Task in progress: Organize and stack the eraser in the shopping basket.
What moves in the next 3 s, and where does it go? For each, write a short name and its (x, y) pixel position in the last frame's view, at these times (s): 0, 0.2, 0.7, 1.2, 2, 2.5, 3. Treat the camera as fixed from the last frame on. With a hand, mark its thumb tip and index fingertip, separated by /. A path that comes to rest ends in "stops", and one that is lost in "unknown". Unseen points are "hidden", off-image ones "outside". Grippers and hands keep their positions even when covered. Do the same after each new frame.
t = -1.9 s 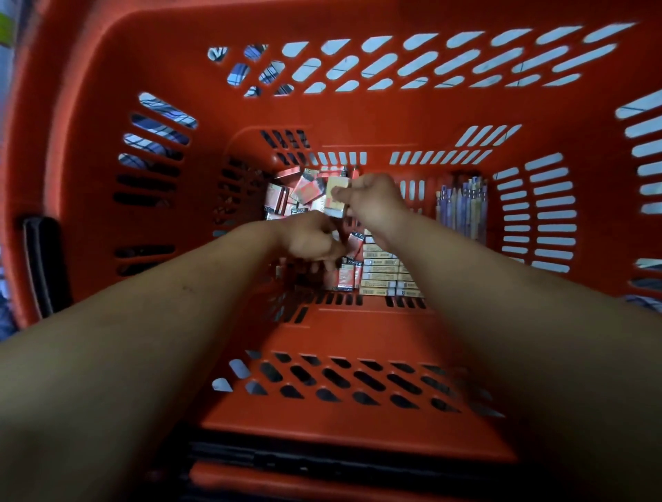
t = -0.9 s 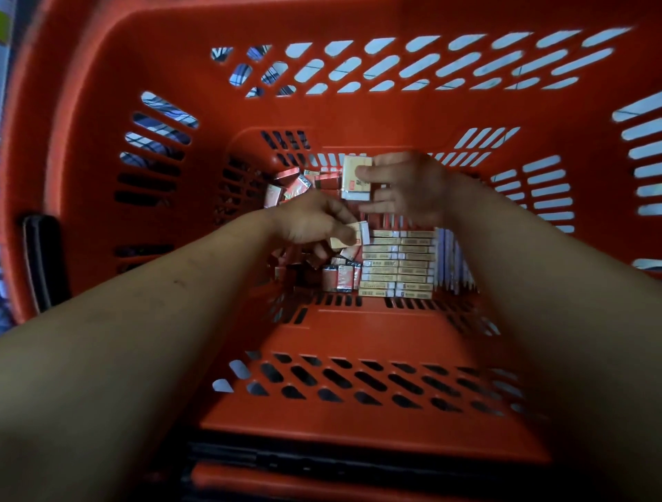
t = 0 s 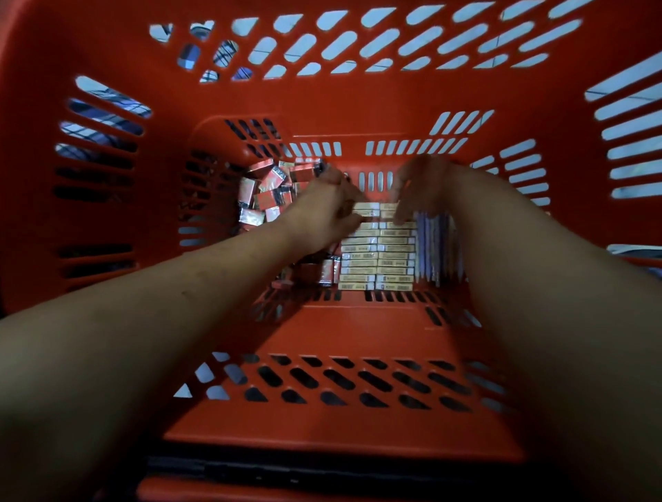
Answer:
pile of red-sleeved erasers: (272, 202) (272, 202) (272, 202) (272, 202) (279, 215) stops
left hand: (359, 218)/(362, 201) (354, 208)/(356, 206) (353, 223)/(366, 202) (335, 221)/(355, 209) (322, 290)/(341, 281) (325, 282)/(349, 267) (313, 269)/(329, 248)
right hand: (391, 225)/(393, 207) (392, 216)/(399, 201) (396, 209)/(396, 201) (392, 209)/(388, 190) (335, 221)/(329, 222) (319, 213)/(314, 212) (311, 202)/(314, 199)

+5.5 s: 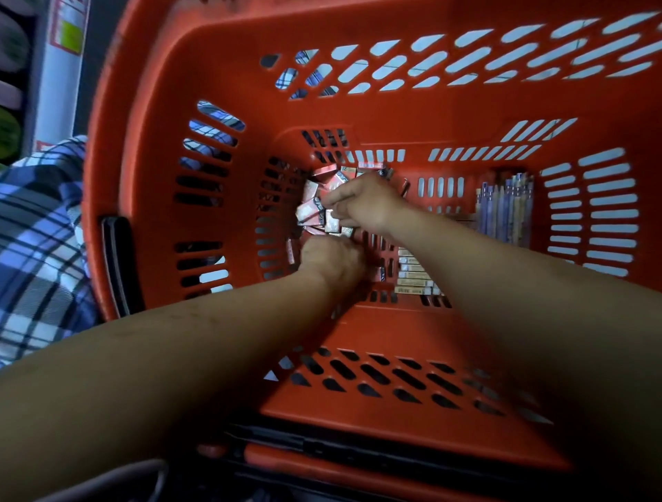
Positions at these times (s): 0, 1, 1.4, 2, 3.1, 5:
left hand: (353, 255)/(348, 249) (363, 248)/(367, 235) unknown
right hand: (338, 212)/(326, 206) (379, 210)/(388, 179) (333, 203)/(350, 171) (331, 201)/(334, 189) (342, 208)/(355, 201) (365, 208)/(368, 207)

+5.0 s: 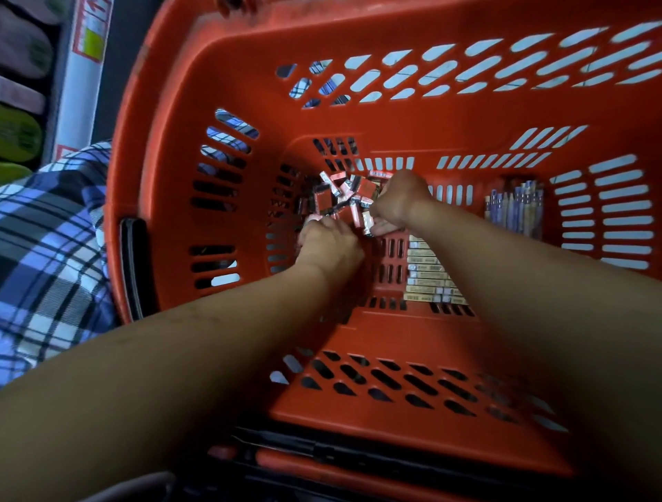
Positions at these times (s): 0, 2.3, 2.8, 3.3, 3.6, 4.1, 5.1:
pile of red-sleeved erasers: (341, 206) (328, 210) (341, 211) (340, 208) (339, 206) (347, 217) (349, 218)
right hand: (376, 214)/(379, 213) (321, 224)/(332, 224) (393, 194)/(396, 199) (398, 199)/(398, 194) (392, 197)/(400, 187) (380, 203)/(382, 200) (369, 209)/(366, 205)

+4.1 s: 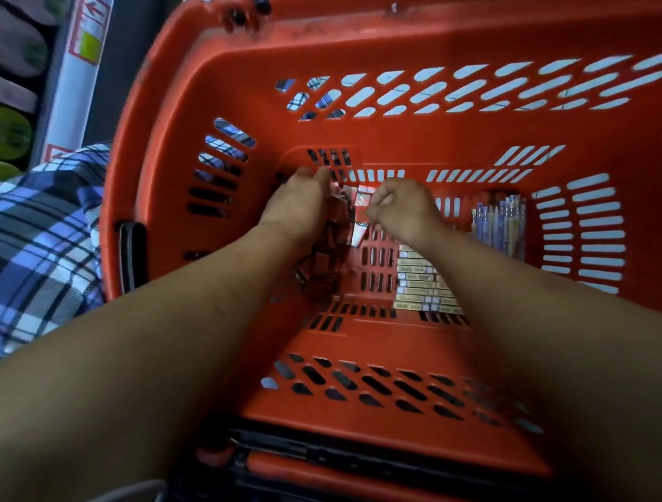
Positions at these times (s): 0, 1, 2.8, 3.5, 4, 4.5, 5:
pile of red-sleeved erasers: (338, 225) (340, 225) (329, 214) (322, 206) (322, 204) (328, 212) (329, 215)
left hand: (321, 197)/(323, 185) (316, 201)/(318, 181) (356, 243)/(352, 241) (354, 222)/(354, 201) unknown
right hand: (371, 212)/(373, 210) (360, 217)/(357, 213) (389, 194)/(392, 187) (362, 200)/(359, 207) (354, 203)/(349, 207) (366, 211)/(364, 189) (376, 214)/(357, 193)

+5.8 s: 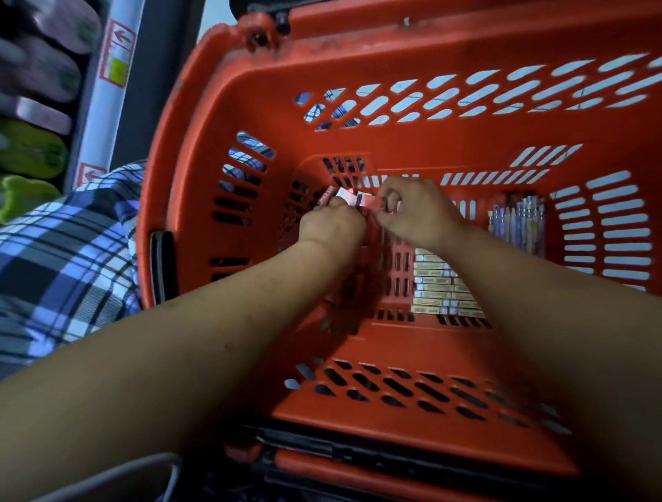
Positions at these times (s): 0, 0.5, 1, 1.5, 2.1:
pile of red-sleeved erasers: (350, 205) (336, 207) (338, 209) (343, 222) (342, 227)
left hand: (336, 235)/(339, 210) (335, 229)/(331, 225) (334, 227)/(334, 213) (367, 254)/(373, 251) (383, 270)/(389, 255)
right hand: (378, 213)/(381, 207) (358, 203)/(348, 192) (362, 203)/(351, 188) (385, 207)/(374, 200) (387, 228)/(387, 217)

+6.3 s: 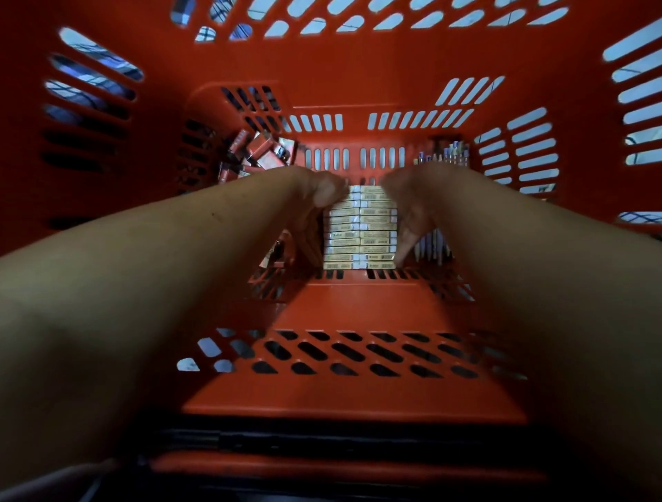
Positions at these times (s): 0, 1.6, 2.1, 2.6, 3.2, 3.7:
bunch of pastel pens: (438, 202) (448, 203) (446, 206) (446, 210) (444, 214) (445, 216)
right hand: (379, 189)/(362, 224) (421, 204)/(429, 196) (423, 203)/(430, 194) (423, 202)/(431, 193) (409, 205)/(419, 185) (405, 182)/(411, 175)

